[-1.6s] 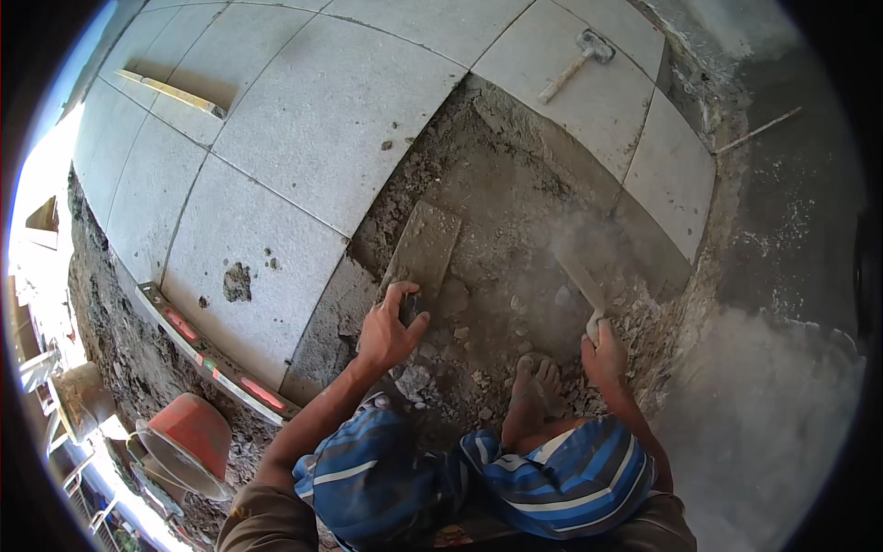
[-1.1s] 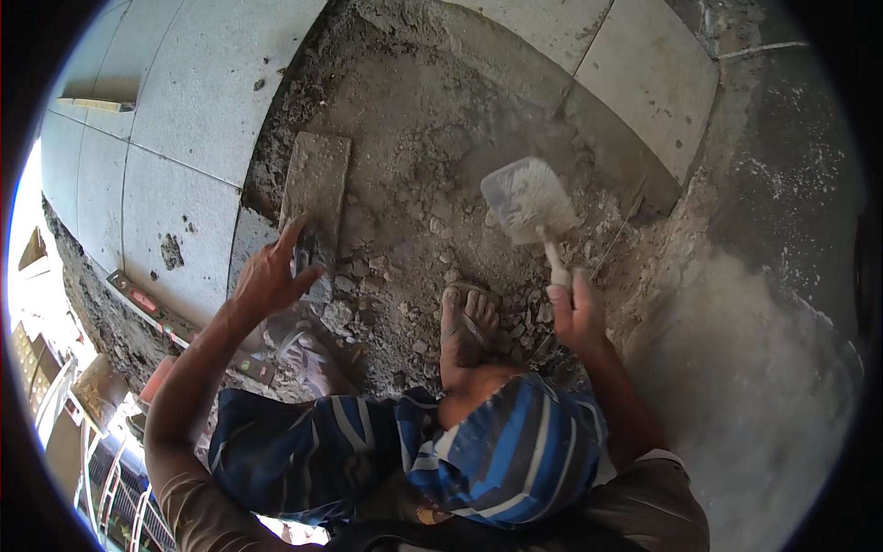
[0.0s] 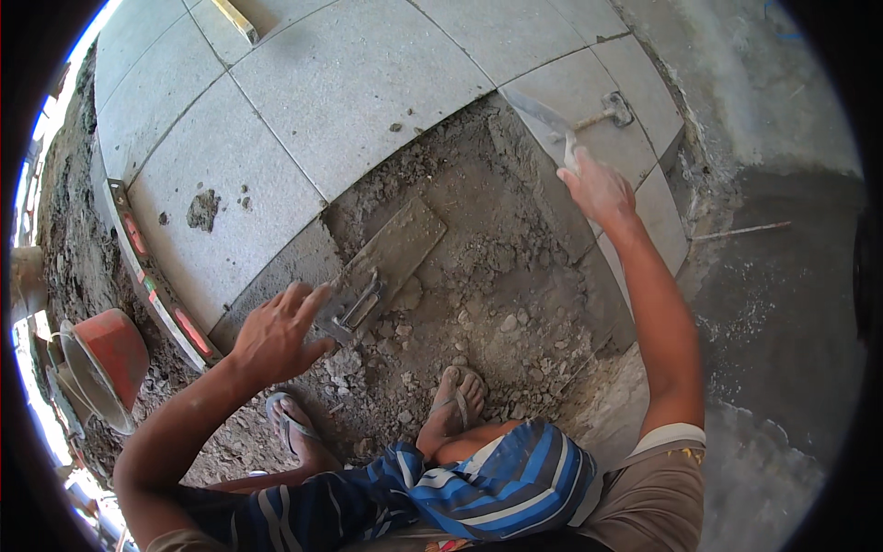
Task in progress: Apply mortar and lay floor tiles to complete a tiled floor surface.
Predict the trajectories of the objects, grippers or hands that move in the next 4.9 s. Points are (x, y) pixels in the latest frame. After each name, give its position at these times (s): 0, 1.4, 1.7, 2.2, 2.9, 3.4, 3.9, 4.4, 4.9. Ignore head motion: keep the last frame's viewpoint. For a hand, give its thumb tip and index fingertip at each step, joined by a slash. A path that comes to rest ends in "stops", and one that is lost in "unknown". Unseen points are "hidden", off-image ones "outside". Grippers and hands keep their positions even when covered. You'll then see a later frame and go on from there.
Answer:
steel masonry trowel with wooden handle: (549, 121) (534, 113) (533, 112) (532, 114) (530, 118) (530, 115) (530, 116) (543, 116) (528, 102)
left hand: (327, 346)/(323, 287) (259, 504)/(235, 433) (261, 502)/(235, 428) (263, 504)/(240, 429) (261, 510)/(240, 437) (265, 511)/(240, 438) (272, 530)/(241, 458) (275, 540)/(239, 465) (295, 540)/(261, 461)
right hand: (565, 173)/(582, 165) (545, 148)/(556, 145) (538, 151)/(551, 155) (537, 159)/(552, 154) (539, 162)/(555, 155) (532, 158)/(547, 150) (519, 157)/(541, 147) (555, 163)/(570, 154) (541, 144)/(554, 135)

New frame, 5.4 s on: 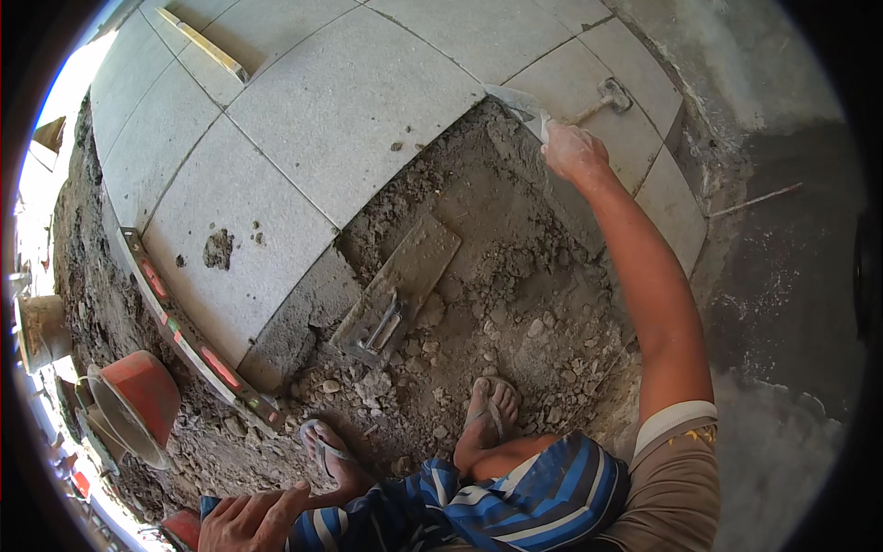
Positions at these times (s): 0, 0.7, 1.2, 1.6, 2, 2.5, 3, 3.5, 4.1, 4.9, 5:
steel masonry trowel with wooden handle: (524, 110) (604, 189) (539, 125) (586, 168) (549, 131) (628, 220) (638, 253) (597, 214) (578, 269) (559, 293) (554, 290)
left hand: outside/(299, 484) (321, 551)/(290, 484) outside/(313, 480) (339, 542)/(319, 468) (345, 551)/(310, 478) (335, 540)/(324, 473) (319, 512)/(317, 446) (318, 513)/(318, 447) (331, 499)/(299, 425) (317, 474)/(293, 402) (316, 471)/(293, 400)
right hand: (555, 150)/(558, 141) (639, 226)/(630, 208) (580, 177)/(576, 166) (626, 213)/(619, 198) (588, 177)/(583, 169) (660, 264)/(655, 253) (661, 295)/(657, 284) (606, 269)/(610, 259) (590, 315)/(595, 306) (581, 335)/(586, 327) (578, 332)/(583, 323)

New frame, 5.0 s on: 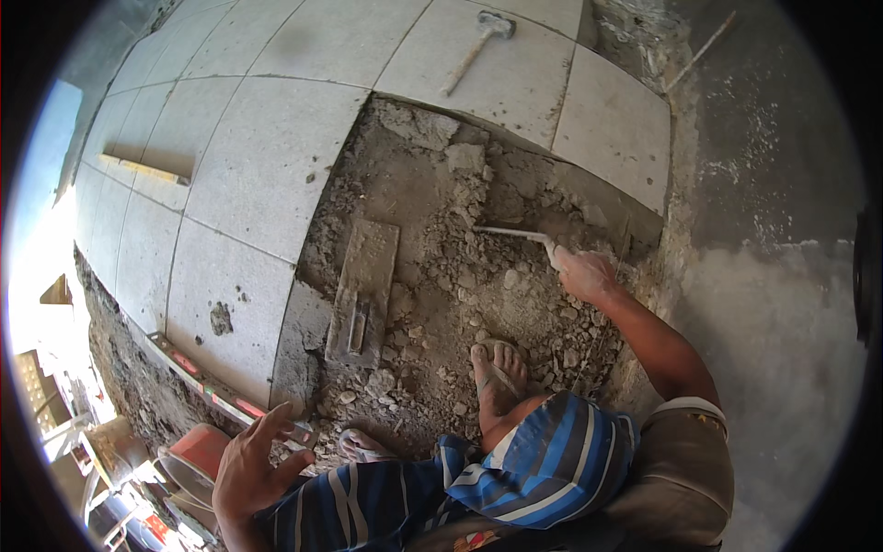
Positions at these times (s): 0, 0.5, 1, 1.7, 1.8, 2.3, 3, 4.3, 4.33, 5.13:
steel masonry trowel with wooden handle: (521, 235) (470, 113) (493, 210) (455, 122) (431, 95) (426, 121) (450, 121) (382, 92) (377, 93) (322, 227)
rectangular plastering float with dark handle: (363, 293) (363, 293) (363, 293) (363, 293) (363, 293) (363, 293) (363, 293) (361, 291) (363, 289) (378, 381)
left hand: (311, 463)/(283, 410) (317, 489)/(284, 436) (324, 497)/(289, 436) (322, 490)/(286, 433) (324, 494)/(287, 437) (312, 514)/(284, 459) (322, 531)/(285, 471) (389, 336)/(363, 303) (387, 336)/(363, 302) (393, 407)/(373, 373)
right hand: (564, 266)/(566, 254) (509, 149)/(508, 141) (528, 267)/(530, 256) (493, 172)/(495, 161) (477, 141)/(476, 131) (470, 158)/(468, 149) (479, 179)/(486, 166) (409, 104)/(418, 109) (406, 105)/(414, 110) (361, 238)/(369, 229)

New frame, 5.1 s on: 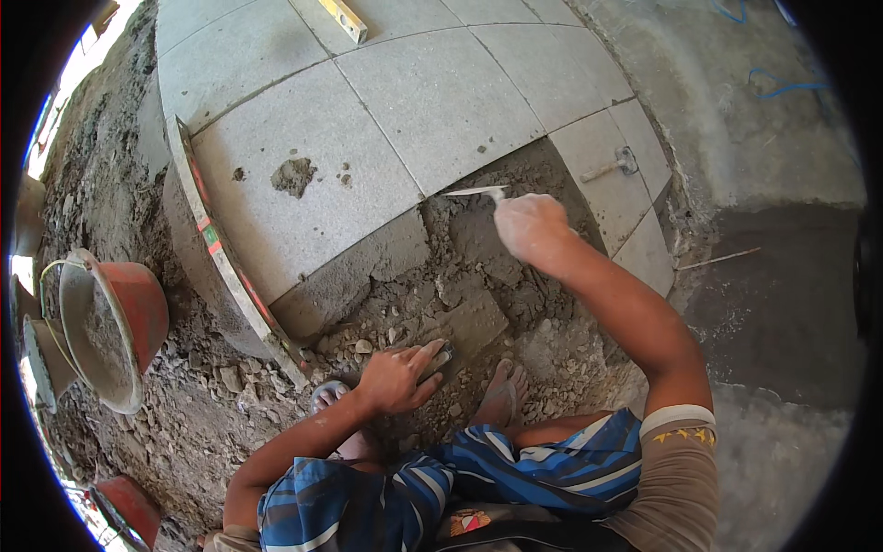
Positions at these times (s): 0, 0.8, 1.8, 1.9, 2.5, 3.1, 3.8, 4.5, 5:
steel masonry trowel with wooden handle: (480, 192) (546, 146) (517, 183) (509, 198) (516, 202) (562, 141) (473, 137) (296, 153) (330, 111)
rectangular plastering float with dark handle: (444, 345) (411, 360) (418, 363) (414, 362) (417, 358) (415, 349) (408, 352) (421, 377) (414, 383)
left hand: (438, 377)/(439, 336) (393, 404)/(393, 365) (397, 403)/(403, 367) (392, 401)/(398, 365) (388, 395)/(393, 361) (385, 395)/(385, 359) (393, 392)/(392, 352) (408, 415)/(413, 377) (400, 421)/(409, 384)
right hand: (513, 225)/(513, 223) (561, 184)/(558, 178) (533, 218)/(537, 215) (535, 231)/(539, 231) (543, 239)/(544, 232) (558, 162)/(567, 166) (502, 177)/(506, 182) (343, 160)/(353, 148) (371, 129)/(385, 127)

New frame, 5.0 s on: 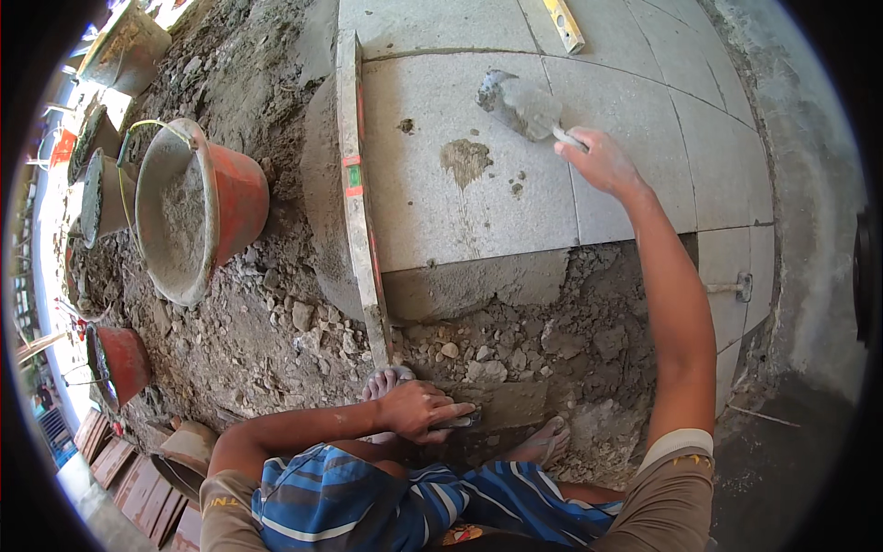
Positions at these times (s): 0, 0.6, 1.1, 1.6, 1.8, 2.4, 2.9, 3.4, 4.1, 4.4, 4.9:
steel masonry trowel with wooden handle: (526, 109) (556, 163) (456, 82) (527, 259) (564, 301) (625, 337) (667, 316) (640, 382) (650, 405) (694, 389) (684, 409)
rectangular plastering float with dark handle: (480, 407) (483, 404) (477, 403) (484, 406) (484, 406) (499, 348) (502, 356) (505, 357) (504, 354) (500, 357) (515, 353)
left hand: (446, 432)/(475, 405) (449, 427)/(477, 401) (447, 430)/(474, 401) (440, 429)/(468, 404) (439, 427)/(468, 403) (458, 382)/(469, 351) (463, 383)/(478, 350) (471, 381)/(481, 347) (464, 377)/(476, 343) (462, 380)/(475, 346) (480, 374)/(489, 341)
right hand: (561, 150)/(571, 153) (587, 209)/(596, 204) (491, 117)/(504, 119) (570, 301)/(576, 290) (595, 335)/(605, 323) (627, 379)/(627, 382) (667, 347)/(660, 358) (638, 407)/(633, 416) (638, 438)/(638, 443) (685, 423)/(684, 425) (680, 438)/(678, 440)

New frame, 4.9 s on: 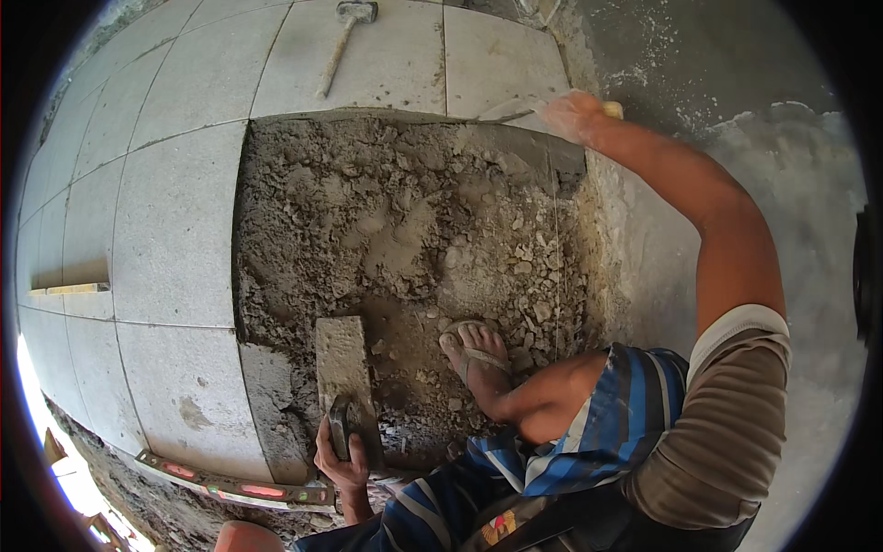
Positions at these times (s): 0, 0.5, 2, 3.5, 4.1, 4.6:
steel masonry trowel with wooden handle: (513, 109) (527, 116) (566, 134) (587, 196) (547, 138) (566, 158)
rectangular plastering float with dark handle: (346, 388) (338, 394) (345, 388) (339, 380) (328, 391) (324, 394)
left hand: (353, 436)/(326, 417) (347, 441)/(319, 423) (350, 432)/(325, 413) (343, 428)/(316, 409) (336, 440)/(310, 421) (332, 439)/(308, 419)
right hand: (555, 119)/(559, 121) (567, 118)/(572, 120) (597, 149)/(598, 150) (616, 197)/(618, 198) (571, 142)/(573, 143) (589, 179)/(589, 180)

